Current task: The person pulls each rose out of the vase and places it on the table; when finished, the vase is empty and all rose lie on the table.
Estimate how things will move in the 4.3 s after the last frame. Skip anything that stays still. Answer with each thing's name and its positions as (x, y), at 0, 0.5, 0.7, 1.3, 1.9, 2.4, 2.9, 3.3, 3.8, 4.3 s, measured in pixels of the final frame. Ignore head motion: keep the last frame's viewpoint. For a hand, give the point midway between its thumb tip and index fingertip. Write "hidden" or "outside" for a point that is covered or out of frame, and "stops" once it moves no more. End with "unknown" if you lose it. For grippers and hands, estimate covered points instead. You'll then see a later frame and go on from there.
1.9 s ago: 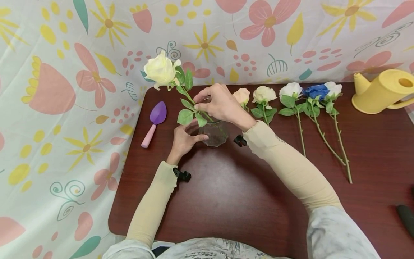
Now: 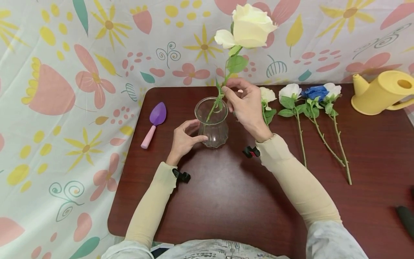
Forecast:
cream rose with side bud: (229, 75) (245, 70) (252, 67) (283, 61) (302, 66) (281, 77) (256, 91) (241, 107) (234, 119) (235, 124)
right hand: (230, 88) (245, 81) (252, 77) (278, 71) (302, 68) (283, 82) (260, 99) (247, 110) (240, 118) (242, 123)

